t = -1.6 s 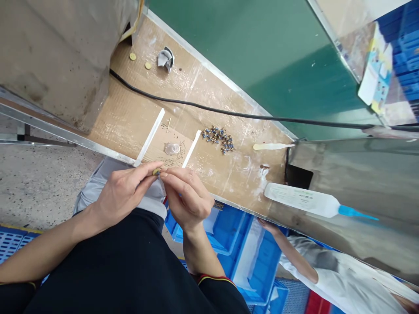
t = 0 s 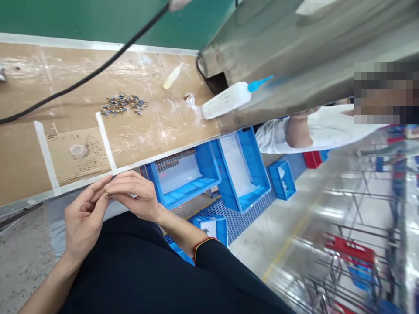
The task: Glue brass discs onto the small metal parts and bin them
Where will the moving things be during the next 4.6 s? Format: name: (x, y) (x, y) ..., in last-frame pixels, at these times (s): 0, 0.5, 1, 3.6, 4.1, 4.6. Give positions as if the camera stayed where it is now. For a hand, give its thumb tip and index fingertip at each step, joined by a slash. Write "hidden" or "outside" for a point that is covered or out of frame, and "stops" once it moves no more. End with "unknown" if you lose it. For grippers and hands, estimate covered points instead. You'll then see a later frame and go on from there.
left hand: (112, 190)/(108, 176) (113, 194)/(106, 175) (105, 192)/(99, 175) (1, 248)/(11, 243) (32, 194)/(39, 186) (31, 195)/(38, 188)
right hand: (107, 196)/(102, 194) (186, 157)/(186, 159) (182, 157)/(185, 157) (83, 159)/(76, 160) stops

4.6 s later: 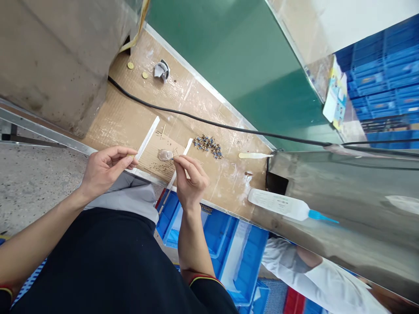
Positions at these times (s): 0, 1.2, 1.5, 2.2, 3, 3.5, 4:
brass disc: hidden (141, 166) (148, 172) (148, 175) (151, 181) (164, 189) hidden
small metal part: (173, 159) (177, 164) (157, 173) (153, 176) (152, 185) (165, 194) hidden
left hand: (135, 157)/(137, 154) (147, 170)/(146, 160) (152, 175)/(155, 166) (149, 176)/(156, 169) (148, 180)/(156, 174) (156, 187)/(170, 180) (180, 194)/(177, 178)
right hand: (177, 162)/(172, 158) (182, 167)/(180, 164) (162, 177)/(160, 173) (158, 179)/(155, 175) (154, 191)/(160, 187) (168, 187)/(168, 187) (173, 197)/(175, 196)

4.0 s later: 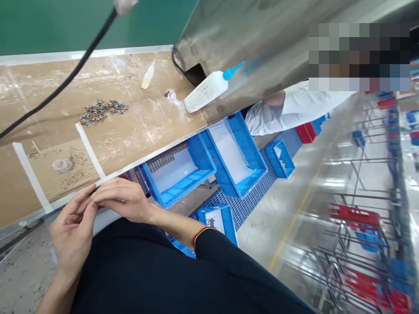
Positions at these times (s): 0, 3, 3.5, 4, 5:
right hand: (94, 205)/(89, 205) (105, 157)/(111, 151) (66, 174)/(65, 174) (66, 176)/(60, 179) (66, 175)/(60, 177)

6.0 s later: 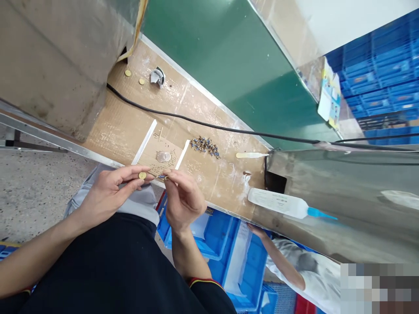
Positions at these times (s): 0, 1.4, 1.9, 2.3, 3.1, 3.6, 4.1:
brass disc: (142, 175) (146, 182) (148, 184) (148, 188) (155, 188) (157, 194) (159, 200)
small metal part: (162, 176) (149, 183) (150, 185) (150, 190) (155, 196) (158, 203) (159, 210)
left hand: (147, 179)/(152, 169) (145, 185)/(156, 175) (145, 187)/(158, 178) (144, 189)/(158, 185) (150, 190)/(156, 189) (152, 194)/(157, 197) (153, 199)/(159, 206)
right hand: (168, 178)/(167, 174) (156, 188)/(150, 185) (157, 191)/(151, 189) (155, 197)/(151, 196) (162, 196)/(164, 190) (158, 197)/(162, 194) (159, 201)/(163, 202)

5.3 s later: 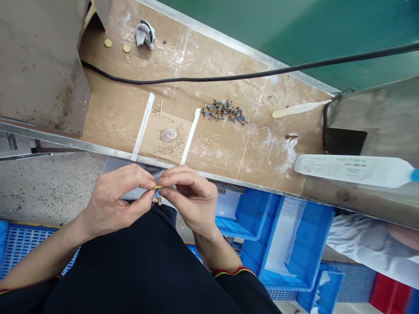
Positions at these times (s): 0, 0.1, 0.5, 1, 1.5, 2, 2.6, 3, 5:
brass disc: (158, 187) (158, 188) (156, 184) (151, 179) (152, 181) (151, 182) hidden hidden hidden
small metal part: (157, 198) (157, 199) (155, 194) (141, 177) (144, 177) (144, 177) hidden hidden hidden
left hand: (153, 188)/(158, 193) (154, 189)/(158, 195) (153, 186)/(153, 190) (155, 181)/(146, 188) (153, 182)/(149, 189) (154, 182)/(149, 190) (191, 189)/(182, 186) (184, 188)/(175, 184) outside
right hand: (155, 188)/(157, 186) (156, 189)/(157, 187) (156, 187)/(155, 182) (155, 183)/(154, 174) (155, 181)/(153, 180) (154, 182)/(153, 182) (189, 190)/(183, 185) (248, 190)/(245, 190) unknown

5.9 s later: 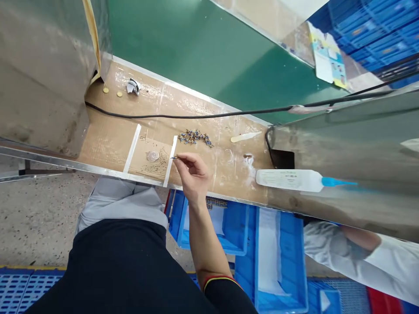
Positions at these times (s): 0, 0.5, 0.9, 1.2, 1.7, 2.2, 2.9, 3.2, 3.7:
brass disc: hidden (94, 190) (115, 184) (115, 184) stops
small metal part: (174, 158) (159, 157) stops
right hand: (176, 160)/(176, 157) (164, 160)/(159, 158) (163, 161)/(157, 158) (164, 161)/(157, 159) (163, 160)/(158, 158) (163, 159)/(157, 158) stops

